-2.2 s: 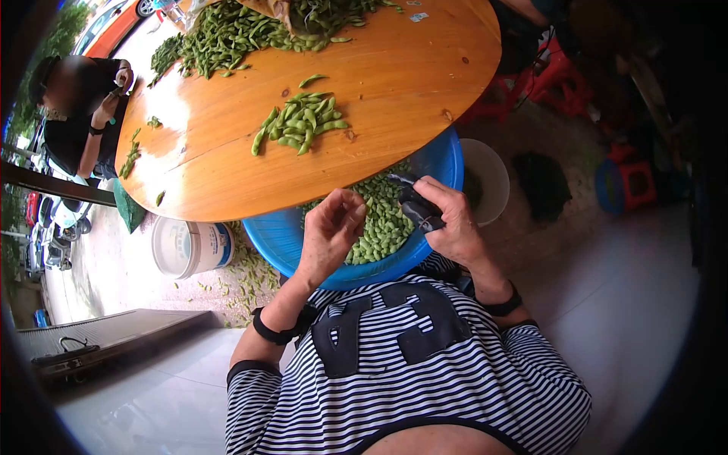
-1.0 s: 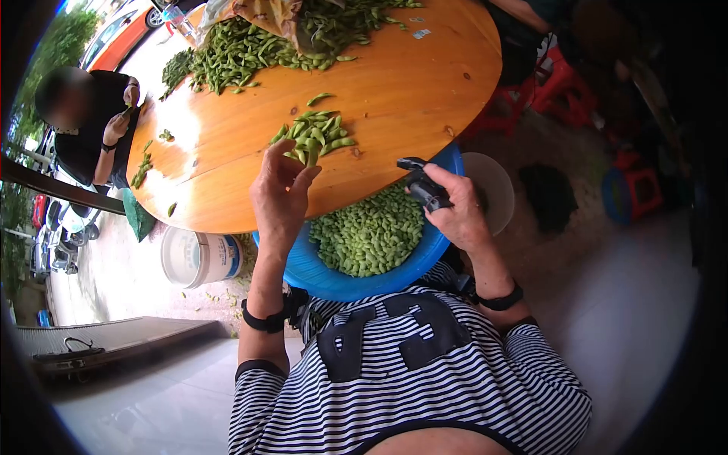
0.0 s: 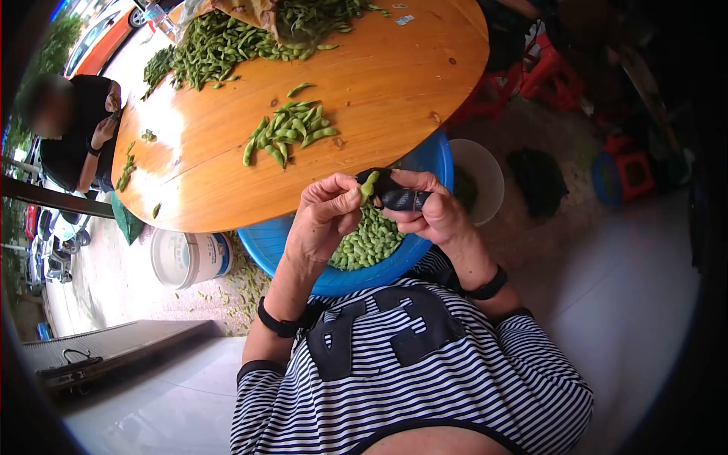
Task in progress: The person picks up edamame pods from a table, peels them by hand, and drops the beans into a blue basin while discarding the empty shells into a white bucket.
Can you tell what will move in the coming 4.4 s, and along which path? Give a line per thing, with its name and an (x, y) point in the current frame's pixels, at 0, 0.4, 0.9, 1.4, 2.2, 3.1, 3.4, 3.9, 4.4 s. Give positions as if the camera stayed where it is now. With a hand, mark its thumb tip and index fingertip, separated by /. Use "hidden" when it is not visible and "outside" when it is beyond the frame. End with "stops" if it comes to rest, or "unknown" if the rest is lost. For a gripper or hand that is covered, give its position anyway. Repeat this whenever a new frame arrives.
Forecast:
black pod-shelling tool: (395, 193) (395, 207) (400, 209) (393, 204) (397, 198) (397, 197) (483, 170) (513, 166) (495, 172)
green edamame pod: (369, 185) (369, 191) (374, 191) (371, 178) (372, 171) (370, 180) (461, 142) hidden hidden
left hand: (357, 190)/(355, 191) (364, 190)/(361, 188) (373, 198)/(364, 191) (366, 179)/(378, 166) (375, 174)/(386, 167) (365, 179)/(377, 167) (378, 238)/(390, 225) (355, 213)/(323, 159) (211, 170)/(212, 165)
right hand: (416, 201)/(376, 192) (400, 215)/(379, 198) (404, 219)/(386, 198) (394, 214)/(387, 183) (399, 205)/(393, 183) (397, 204)/(383, 181) (484, 166)/(471, 157) (516, 176)/(517, 150) (498, 177)/(496, 158)

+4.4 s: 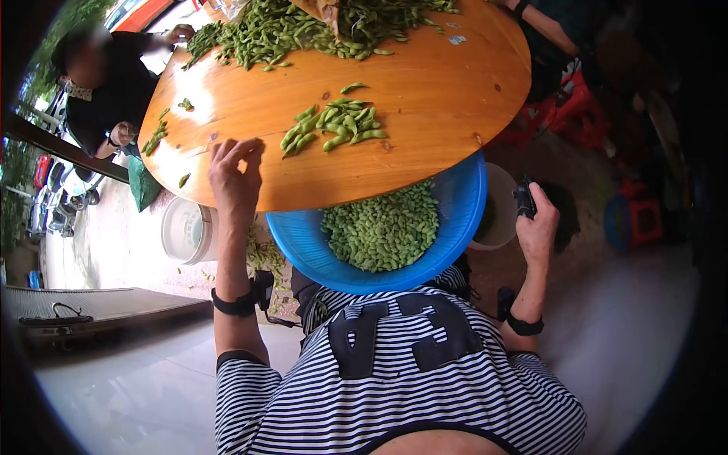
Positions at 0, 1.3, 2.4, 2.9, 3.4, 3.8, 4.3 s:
black pod-shelling tool: (524, 198) (446, 203) (441, 215) (440, 214) (432, 214) (444, 207) (530, 199)
green edamame pod: hidden (410, 178) (416, 195) (415, 200) (413, 191) (423, 187) hidden
left hand: (257, 149)/(259, 144) (401, 188)/(402, 184) (423, 201)/(418, 187) (408, 197)/(424, 188) (410, 194)/(428, 178) (416, 206)/(428, 192) (326, 144)/(331, 134)
right hand: (526, 203)/(527, 186) (450, 223)/(428, 207) (441, 223)/(428, 198) (442, 225)/(429, 201) (429, 229)/(431, 194) (437, 218)/(433, 198) (532, 211)/(541, 179)

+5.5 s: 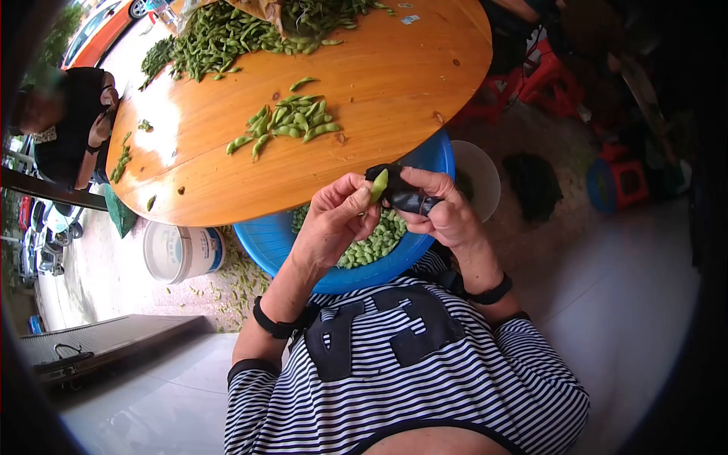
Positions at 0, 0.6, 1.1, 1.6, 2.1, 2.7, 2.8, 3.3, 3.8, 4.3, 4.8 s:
black pod-shelling tool: (404, 193) (396, 199) (389, 211) (384, 208) (504, 170) (450, 176) (440, 179) (421, 192) (403, 193) (402, 201) (397, 207)
green edamame pod: (379, 185) (369, 187) (360, 190) (360, 190) (496, 143) hidden hidden hidden hidden hidden hidden
green edamame pod: (259, 146) (259, 146) (259, 146) (259, 146) (259, 146) (272, 145) (274, 145) (288, 144) (375, 171) (377, 184) (367, 180)
left hand: (362, 188)/(368, 195) (362, 184)/(375, 201) (351, 187)/(372, 184) (359, 189)/(377, 177) (355, 232)/(365, 223) (252, 153)/(254, 142) (252, 155)/(251, 141) (281, 159)/(281, 162) (366, 179)/(361, 183) (375, 185)/(375, 184) (365, 183)/(384, 177)
right hand: (415, 206)/(390, 188) (400, 213)/(381, 187) (387, 227)/(376, 190) (387, 221)/(372, 184) (505, 176)/(509, 150) (447, 177)/(447, 159) (439, 181)/(439, 161) (423, 199)/(410, 179) (413, 207)/(383, 194) (406, 212)/(383, 195) (397, 218)/(388, 191)

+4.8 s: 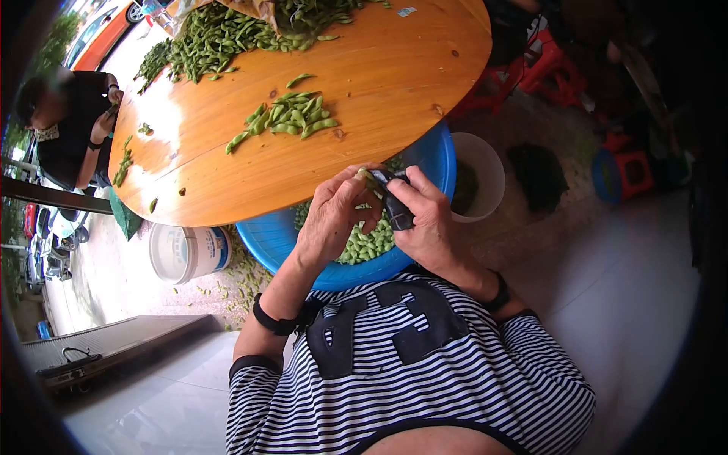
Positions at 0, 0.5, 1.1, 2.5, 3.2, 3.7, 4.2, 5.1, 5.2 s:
black pod-shelling tool: (396, 201) (399, 201) (497, 163) (420, 192) (425, 193) (424, 199) (415, 200) stops
green edamame pod: (237, 141) (237, 141) (239, 134) (392, 174) (398, 179) (396, 185) (385, 186) stops
left hand: (362, 179)/(382, 172) (375, 190)/(390, 177) (230, 142)/(229, 135) (377, 189)/(374, 188) (384, 193)/(381, 190) (386, 198)/(382, 197) (394, 202)/(381, 194) (375, 192)/(389, 199) (376, 192)/(391, 197)
right hand: (397, 212)/(386, 186) (397, 213)/(391, 180) (499, 174)/(500, 144) (429, 203)/(399, 187) (433, 204)/(407, 186) (433, 207)/(411, 189) (414, 216)/(395, 196) (410, 210)/(402, 184) (410, 212)/(401, 185)

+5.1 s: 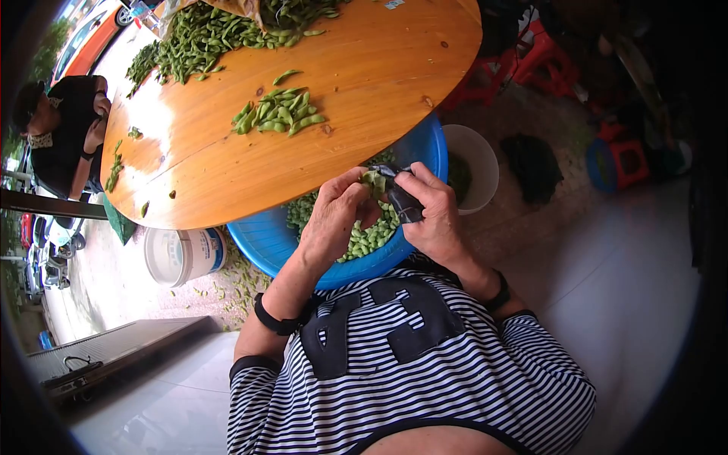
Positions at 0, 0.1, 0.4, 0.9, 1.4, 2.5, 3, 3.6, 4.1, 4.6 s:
black pod-shelling tool: (402, 197) (401, 197) (402, 196) (418, 183) (526, 155) (436, 161) (405, 177) (407, 179) (410, 178) (398, 186)
green edamame pod: (374, 181) (374, 183) (373, 180) (389, 172) hidden hidden hidden hidden hidden hidden
green edamame pod: (309, 121) (309, 121) (309, 121) (309, 121) (309, 121) (350, 132) (378, 161) (379, 168) (378, 170) (376, 157)
left hand: (364, 188)/(380, 195) (365, 188)/(381, 192) (364, 186)/(383, 184) (373, 156)/(398, 174) (484, 146)/(470, 131) (341, 148)/(341, 141) (370, 172)/(370, 177) (378, 182)/(369, 177) (370, 178)/(376, 186) (366, 173)/(363, 177)
right hand: (401, 205)/(392, 179) (401, 207)/(391, 180) (402, 203)/(393, 175) (419, 191)/(408, 170) (523, 161)/(534, 136) (435, 183)/(419, 154) (417, 199)/(389, 176) (416, 200)/(393, 171) (415, 199)/(395, 171) (407, 199)/(380, 195)

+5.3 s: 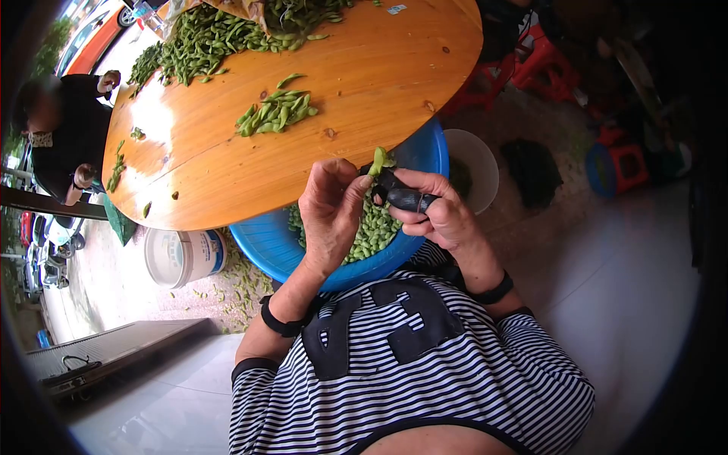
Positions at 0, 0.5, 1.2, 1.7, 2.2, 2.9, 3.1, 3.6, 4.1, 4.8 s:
black pod-shelling tool: (400, 193) (399, 194) (395, 197) (394, 198) (388, 205) (414, 185) (421, 187) (499, 162) (502, 163) (494, 165)
green edamame pod: (380, 162) (380, 165) (361, 171) (360, 170) (356, 174) (385, 163) (390, 166) hidden hidden hidden
left hand: (369, 181)/(354, 175) (369, 184)/(354, 174) (373, 183)/(371, 181) (359, 180)/(377, 177) (360, 182)/(380, 171) (325, 171)/(366, 173) (319, 170)/(365, 170) (280, 161)/(345, 159) (166, 202)/(176, 186) (215, 296)/(222, 272)
right hand: (418, 206)/(385, 197) (414, 206)/(381, 198) (405, 209)/(377, 188) (399, 208)/(381, 186) (389, 216)/(380, 189) (421, 197)/(409, 170) (426, 193)/(416, 171) (502, 172)/(502, 142) (506, 172)/(505, 142) (496, 175)/(495, 144)

